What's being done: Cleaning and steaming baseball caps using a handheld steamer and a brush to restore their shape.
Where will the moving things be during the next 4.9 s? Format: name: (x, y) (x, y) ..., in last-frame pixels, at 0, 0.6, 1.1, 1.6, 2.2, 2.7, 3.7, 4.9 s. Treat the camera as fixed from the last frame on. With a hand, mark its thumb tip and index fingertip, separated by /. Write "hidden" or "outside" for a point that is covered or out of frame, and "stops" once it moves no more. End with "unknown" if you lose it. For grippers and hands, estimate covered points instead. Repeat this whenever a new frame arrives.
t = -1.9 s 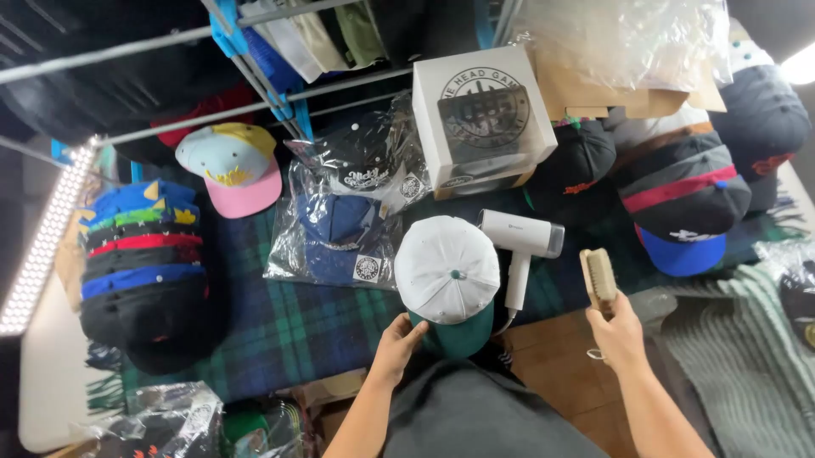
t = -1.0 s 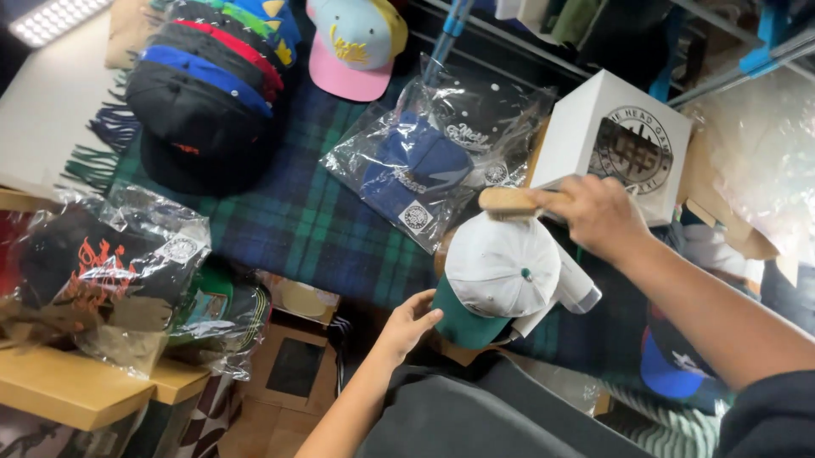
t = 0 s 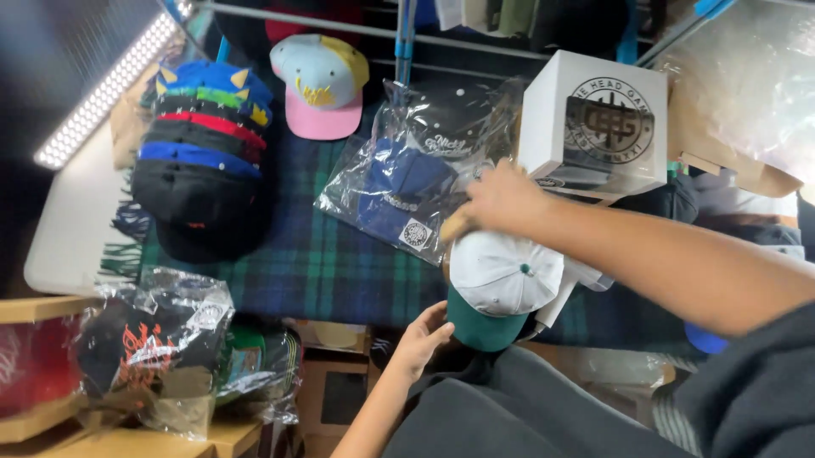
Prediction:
wooden bristle brush: (458, 223) (564, 221) (548, 215) (562, 268) (549, 261) (549, 250) (566, 264) (498, 311)
left hand: (453, 325)/(449, 304) (455, 317)/(454, 302) (461, 302)/(459, 289) (460, 310)/(457, 299) (470, 306)/(463, 296) (485, 264)/(475, 240) (546, 253)/(545, 227) (507, 229)/(514, 213)
right hand: (472, 221)/(463, 218) (590, 241)/(574, 210) (578, 233)/(559, 205) (583, 297)/(575, 273) (571, 291)/(561, 260) (575, 270)/(557, 248) (558, 291)/(569, 266) (501, 344)/(510, 321)

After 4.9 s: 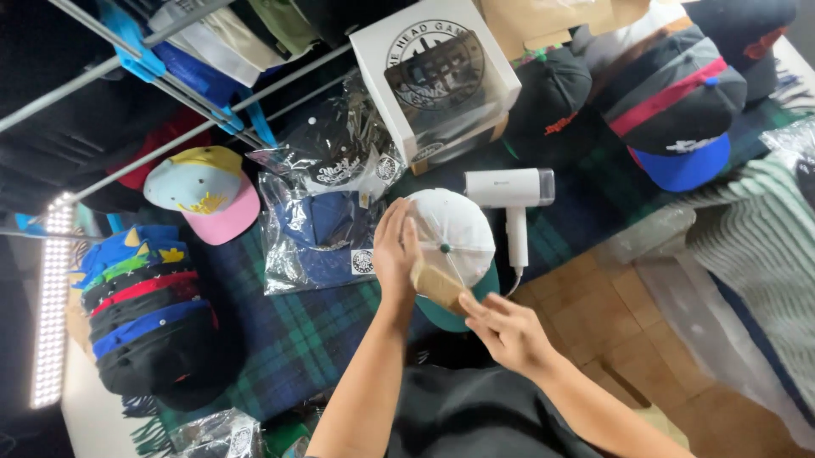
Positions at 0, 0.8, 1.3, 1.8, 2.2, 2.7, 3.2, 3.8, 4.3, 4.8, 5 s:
wooden bristle brush: (450, 295) (389, 281) (406, 184) (439, 312) (514, 306) (512, 235) (508, 238) (512, 298) (502, 298) (420, 321) (525, 332)
left hand: (407, 223)/(406, 204) (410, 308)/(406, 294) (427, 321)/(426, 309) (389, 305)/(428, 307) (398, 301)/(427, 309) (408, 293)/(428, 290) (415, 296)/(426, 300) (414, 295)/(426, 294) (416, 296)/(424, 299) (383, 303)/(415, 298) (382, 300)/(421, 305)
right hand: (472, 321)/(462, 299) (403, 264)/(406, 263) (415, 184)/(432, 169) (469, 312)/(441, 313) (551, 309)/(536, 314) (520, 263)/(521, 260) (503, 262)/(506, 239) (515, 330)/(522, 296) (504, 333)/(510, 297) (451, 332)/(436, 329) (554, 356)/(534, 341)

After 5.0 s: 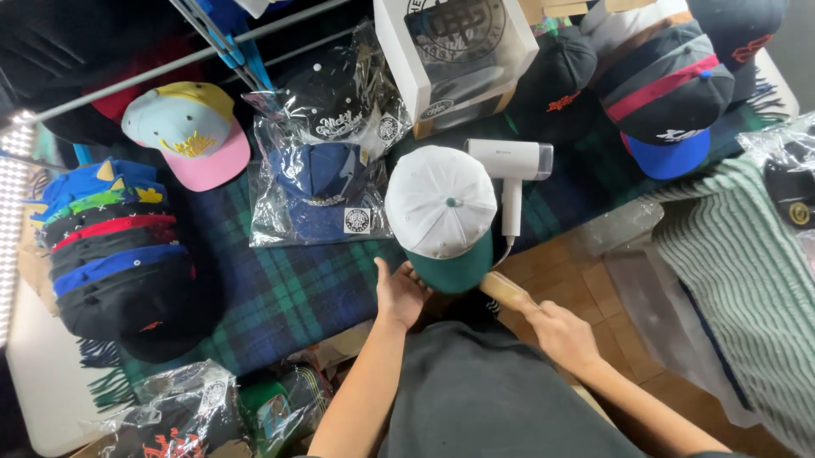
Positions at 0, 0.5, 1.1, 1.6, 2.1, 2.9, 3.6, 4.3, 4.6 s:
wooden bristle brush: (513, 296) (461, 263) (575, 232) (631, 145) (658, 164) (537, 254) (467, 232) hidden (51, 344)
left hand: (374, 258)/(413, 266) (421, 274)/(423, 263) (420, 274)/(418, 278) (418, 272)/(417, 272) (418, 273)/(413, 276) (418, 271)/(418, 272) stops
right hand: (539, 320)/(521, 305) (444, 284)/(415, 277) (491, 260)/(454, 262) (493, 224)/(473, 207) (499, 284)/(505, 246) (502, 328)/(502, 293) (496, 275)/(491, 256) (486, 238)/(481, 236) (475, 221)/(436, 212)

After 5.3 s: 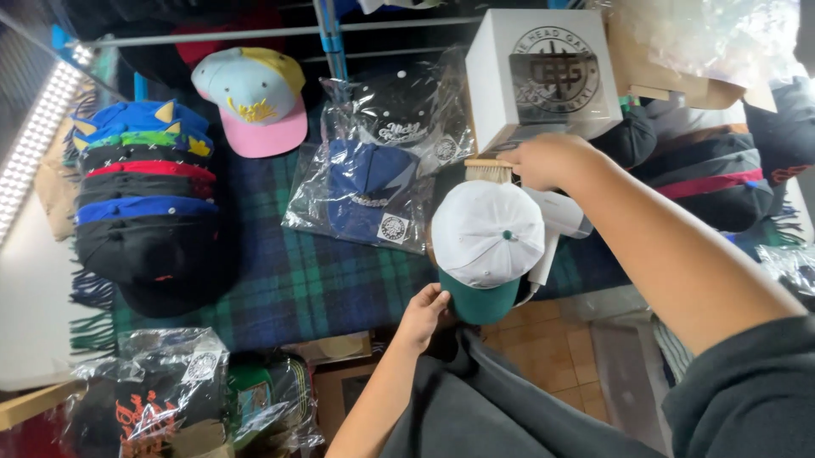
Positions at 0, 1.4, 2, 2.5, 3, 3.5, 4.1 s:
wooden bristle brush: (497, 167) (606, 271) (598, 275) stops
white handheld steamer: (558, 220) (558, 220) (560, 214) (646, 200) (620, 197) (591, 166) (583, 160)
left hand: (445, 294)/(451, 292) (448, 290)/(439, 298) (444, 291)/(444, 296) (445, 289)/(444, 298) (448, 289)/(444, 299) (484, 235)/(465, 210) (499, 229)/(493, 202)
right hand: (513, 172)/(500, 163) (612, 292)/(599, 284) (536, 261)/(558, 242) (616, 257)/(614, 225) (612, 259)/(620, 212) (609, 222)/(602, 175) (599, 225)/(591, 174)

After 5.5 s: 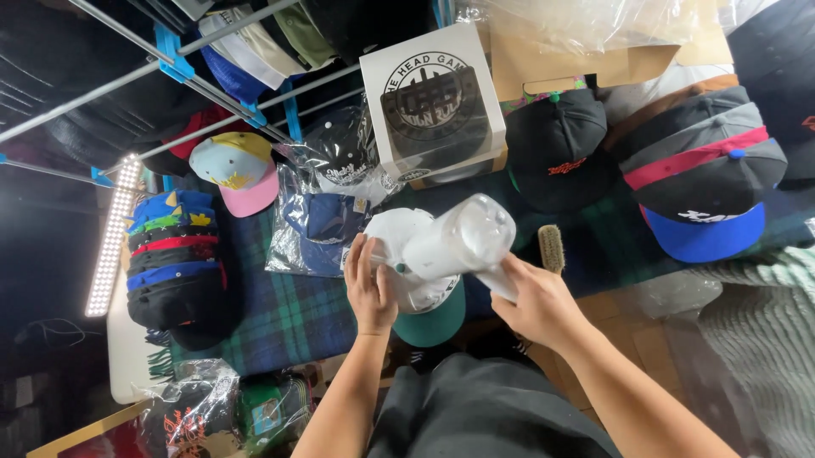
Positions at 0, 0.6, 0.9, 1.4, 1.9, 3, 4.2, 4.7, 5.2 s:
white handheld steamer: (463, 243) (456, 205) (392, 200) (324, 194) (296, 237) (277, 305) (368, 369) (447, 343) (501, 336)
left hand: (378, 267)/(372, 240) (378, 266)/(372, 242) (352, 262)/(360, 238) (326, 250)/(356, 228) (317, 246)/(346, 226) (316, 294)/(348, 271) (386, 344)/(390, 325) (375, 348)/(394, 321) (369, 320)/(387, 310)
right hand: (487, 297)/(492, 256) (491, 261)/(489, 211) (439, 245)/(429, 200) (367, 218)/(354, 179) (325, 233)/(318, 214) (317, 296)/(290, 282) (400, 335)/(369, 346) (499, 332)/(457, 320) (510, 374)/(515, 348)

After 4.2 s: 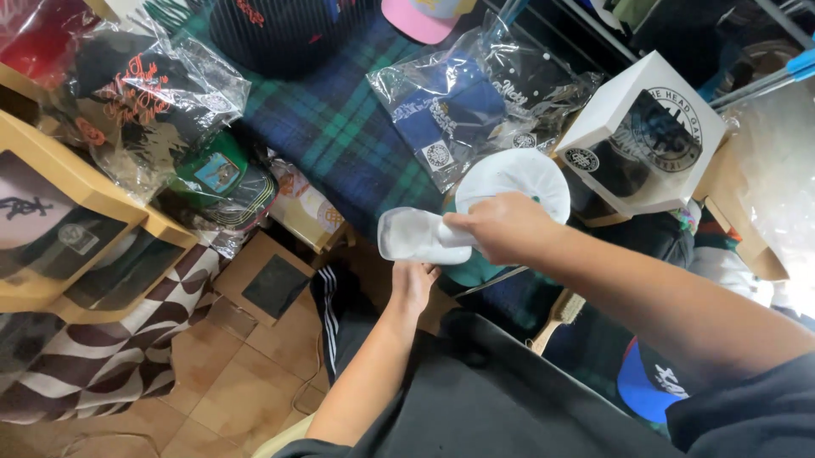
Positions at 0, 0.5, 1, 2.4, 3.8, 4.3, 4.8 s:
white handheld steamer: (424, 237) (468, 287) (479, 324) (554, 300) (573, 105) (611, 145) (618, 246)
left hand: (414, 238)/(421, 230) (402, 231)/(424, 231) (440, 207)/(445, 217) (448, 221)/(450, 221) (438, 225)/(439, 227) (435, 227)/(436, 229) (431, 226)/(431, 229)
right hand: (487, 241)/(451, 222) (513, 319)/(499, 279) (463, 354)/(479, 341) (510, 288)/(505, 298) (592, 148)/(597, 121) (620, 192)/(635, 165) (608, 279)/(613, 272)

